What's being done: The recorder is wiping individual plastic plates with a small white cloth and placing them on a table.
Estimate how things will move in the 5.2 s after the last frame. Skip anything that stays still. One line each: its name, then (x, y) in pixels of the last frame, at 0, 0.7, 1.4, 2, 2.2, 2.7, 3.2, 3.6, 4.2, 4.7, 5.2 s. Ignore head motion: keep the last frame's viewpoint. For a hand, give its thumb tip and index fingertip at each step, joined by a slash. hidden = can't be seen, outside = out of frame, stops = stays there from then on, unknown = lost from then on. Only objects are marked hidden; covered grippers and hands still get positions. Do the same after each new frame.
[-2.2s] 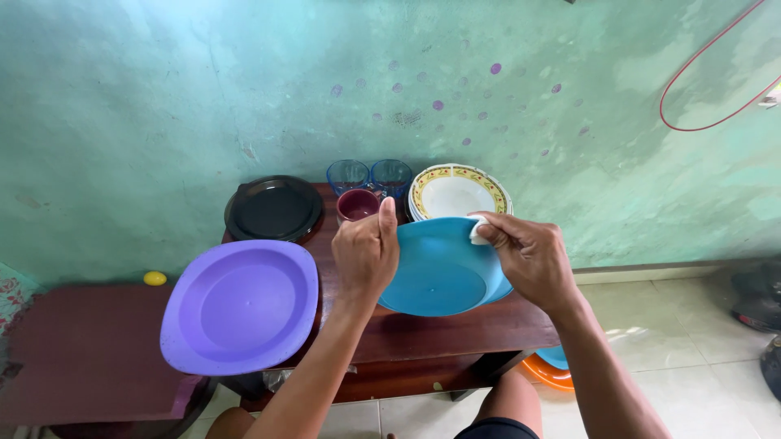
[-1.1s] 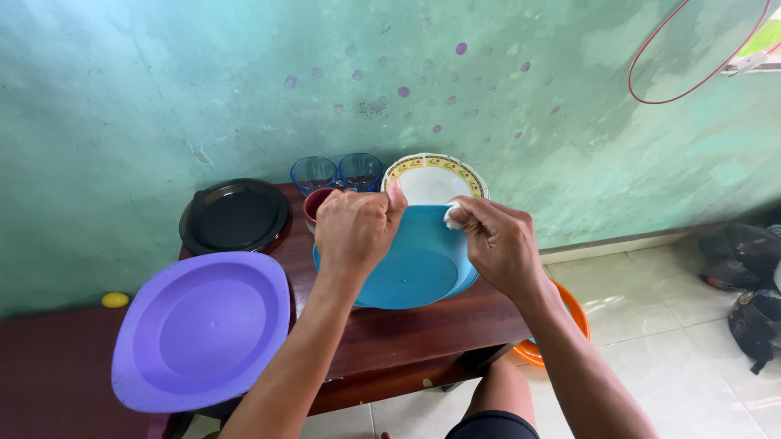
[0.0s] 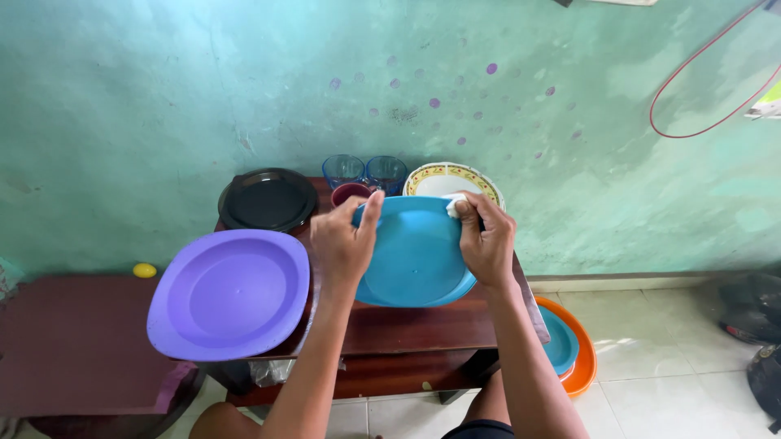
turquoise plastic plate: (412, 252) (427, 272) (437, 283) (432, 271) (438, 267) (438, 277) (442, 281) (437, 275) (430, 276) (437, 284) (437, 280)
small white cloth: (455, 206) (453, 218) (466, 225) (483, 235) (505, 241) (492, 236) (463, 229) (501, 233) (497, 243) (457, 240) (490, 244)
left hand: (384, 200)/(374, 212) (399, 207)/(389, 235) (453, 215)/(424, 242) (441, 219)/(415, 234) (415, 235)/(402, 242) (435, 243)/(417, 251) (445, 243)/(430, 243) (428, 243)/(417, 244) (416, 248)/(403, 246) (442, 249)/(421, 250) (436, 251)/(415, 258)
right hand: (462, 202)/(458, 199) (464, 222)/(452, 207) (475, 226)/(463, 211) (486, 231)/(483, 225) (508, 239)/(502, 233) (499, 234)/(492, 219) (478, 243)/(466, 224) (517, 239)/(499, 221) (499, 242)/(492, 239) (466, 239)/(457, 225) (492, 237)/(487, 224)

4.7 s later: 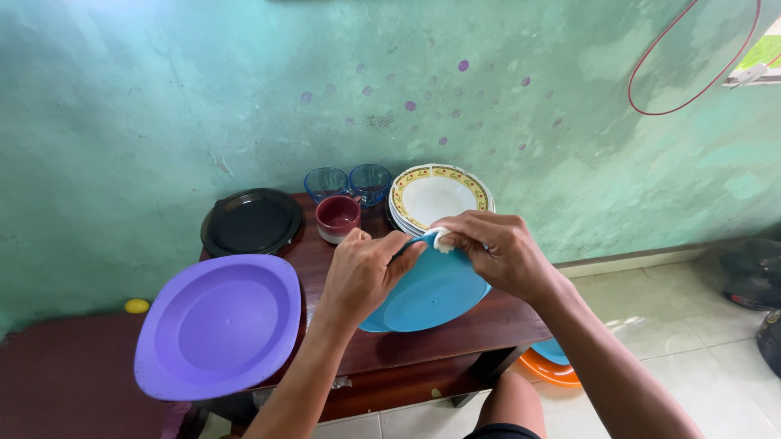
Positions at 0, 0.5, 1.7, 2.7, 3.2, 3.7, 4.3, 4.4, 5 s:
turquoise plastic plate: (425, 287) (425, 283) (393, 301) (382, 316) (401, 309) (399, 300) (395, 303) (397, 304) (409, 302)
small white cloth: (441, 239) (475, 239) (452, 248) (448, 262) (460, 249) (463, 265) (457, 266) (458, 266) (455, 239)
left hand: (426, 250)/(405, 253) (420, 253)/(399, 262) (389, 237)/(371, 255) (364, 234)/(339, 262) (347, 250)/(356, 267) (326, 272)/(351, 285) (327, 284)/(349, 297) (328, 282)/(346, 296) (345, 274)/(352, 295)
right hand: (450, 236)/(438, 224) (476, 232)/(470, 219) (458, 247)/(450, 233) (448, 262)/(447, 250) (462, 247)/(457, 250) (469, 263)/(463, 261) (461, 264)/(459, 256) (463, 264)/(461, 257) (472, 229)/(468, 228)

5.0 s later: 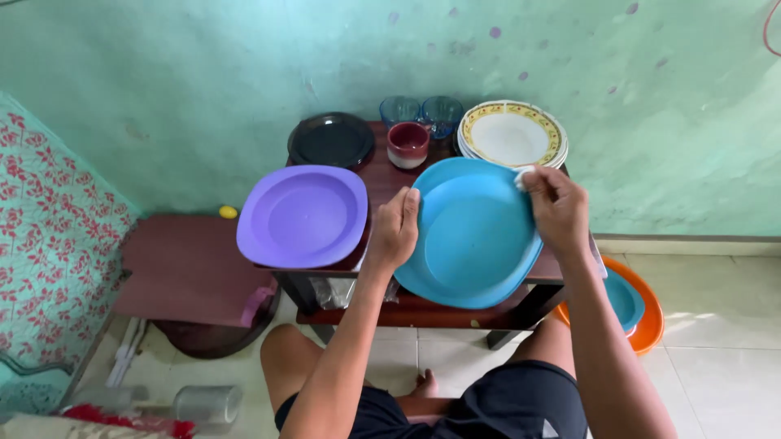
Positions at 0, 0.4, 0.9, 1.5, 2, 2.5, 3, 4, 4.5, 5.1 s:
turquoise plastic plate: (469, 232) (456, 248) (454, 243) (457, 258) (448, 246) (455, 260) (459, 275) (461, 220) (437, 235) (452, 267)
small white cloth: (525, 178) (517, 193) (523, 191) (495, 183) (511, 197) (496, 190) (485, 203) (532, 173) (510, 193) (485, 201)
left hand: (413, 194)/(417, 218) (429, 181)/(412, 207) (430, 174)/(412, 200) (441, 177)/(425, 197) (418, 178)/(407, 201) (428, 190)/(414, 215) (442, 204)/(428, 229) (406, 156)/(400, 191) (397, 168)/(394, 196) (433, 188)/(414, 217)
right hand: (544, 168)/(541, 169) (520, 191)/(516, 179) (520, 196)/(515, 182) (496, 187)/(486, 172) (514, 197)/(510, 183) (495, 191)/(490, 182) (487, 202)/(484, 194) (536, 169)/(534, 164) (512, 196)/(511, 190) (488, 200)/(488, 198)

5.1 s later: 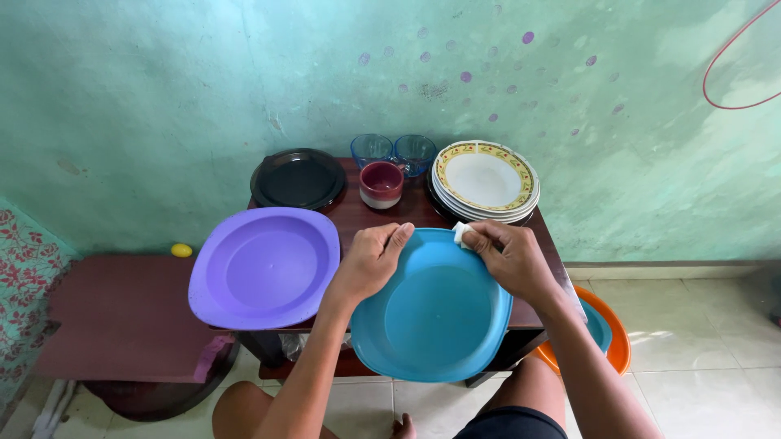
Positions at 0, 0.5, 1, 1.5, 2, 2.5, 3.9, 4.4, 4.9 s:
turquoise plastic plate: (431, 305) (429, 305) (431, 333) (432, 338) (433, 337) (456, 233) (434, 244) (450, 241) (453, 240)
small white cloth: (463, 234) (473, 250) (440, 253) (430, 255) (490, 294) (502, 177) (457, 185) (492, 174) (462, 192)
left hand: (409, 223)/(389, 251) (392, 235)/(389, 244) (413, 249)/(408, 268) (418, 250)/(409, 273) (417, 250)/(410, 269) (388, 191)/(399, 204) (434, 182)/(407, 211) (445, 202)/(428, 223) (443, 212)/(435, 218)
right hand: (465, 233)/(465, 230) (478, 246)/(476, 248) (443, 252)/(440, 245) (434, 255)/(433, 250) (487, 295)/(487, 293) (510, 174)/(505, 167) (462, 197)/(458, 181) (492, 182)/(492, 171) (459, 204)/(463, 197)

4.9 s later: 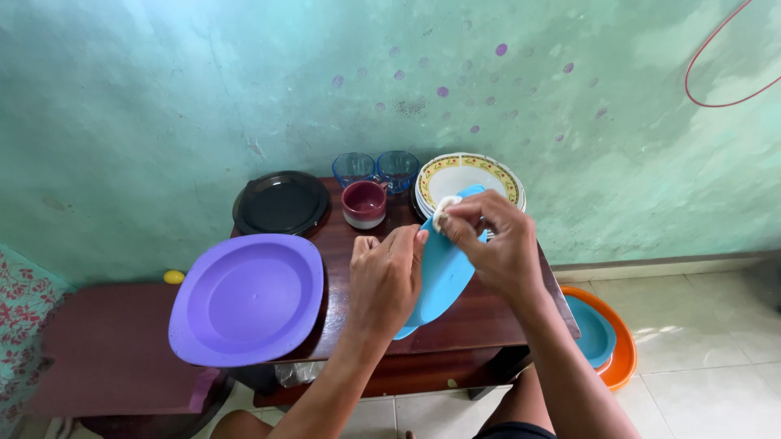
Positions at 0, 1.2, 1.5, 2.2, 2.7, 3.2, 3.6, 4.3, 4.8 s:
turquoise plastic plate: (439, 262) (432, 281) (434, 265) (429, 270) (432, 275) (429, 274) (422, 280) (414, 279) (418, 285)
small white cloth: (445, 212) (453, 220) (495, 212) (495, 227) (474, 216) (481, 209) (458, 219) (466, 223) (432, 234)
left hand: (427, 234)/(420, 240) (424, 243)/(408, 258) (396, 239)/(388, 257) (397, 233)/(390, 242) (421, 232)/(406, 241) (421, 228)/(419, 221) (450, 248)/(433, 206) (413, 231)/(409, 216) (417, 242)/(408, 240)
right hand: (443, 224)/(447, 217) (449, 228)/(439, 218) (492, 209)/(484, 204) (495, 216)/(483, 207) (488, 183)/(450, 184) (488, 195)/(478, 177) (474, 219)/(467, 183) (477, 215)/(472, 195) (450, 228)/(426, 212)

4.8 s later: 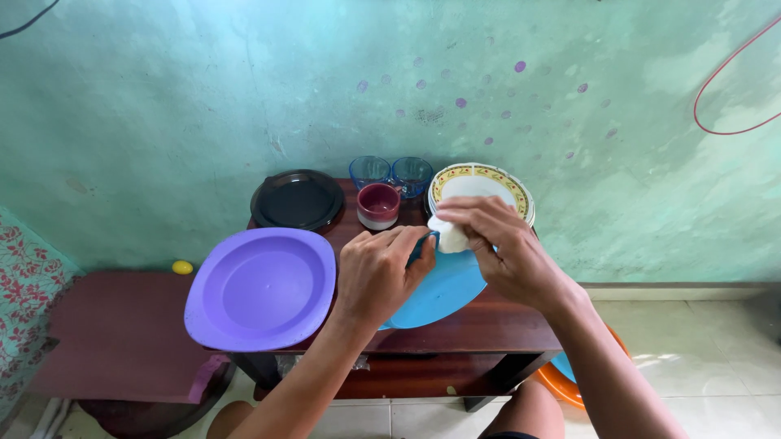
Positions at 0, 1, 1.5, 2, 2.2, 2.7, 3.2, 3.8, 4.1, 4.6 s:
turquoise plastic plate: (433, 280) (413, 268) (449, 266) (453, 273) (452, 266) (457, 268) (447, 270) (444, 283) (444, 280) (451, 284)
small white cloth: (449, 233) (478, 272) (485, 221) (424, 235) (486, 227) (481, 220) (508, 226) (499, 242) (507, 243) (484, 241)
left hand: (435, 239)/(425, 237) (379, 230)/(376, 227) (385, 260)/(385, 271) (416, 234)/(411, 248) (406, 230)/(403, 247) (400, 235)/(397, 258) (377, 240)/(383, 266) (471, 228)/(436, 240) (427, 221)/(413, 230) (444, 229)/(411, 258)
right hand: (467, 228)/(445, 211) (481, 274)/(475, 267) (487, 211)/(487, 204) (434, 232)/(427, 221) (496, 222)/(487, 210) (482, 218)/(479, 210) (516, 219)/(510, 219) (508, 236)/(505, 234) (514, 237)/(512, 234) (496, 240)/(487, 226)

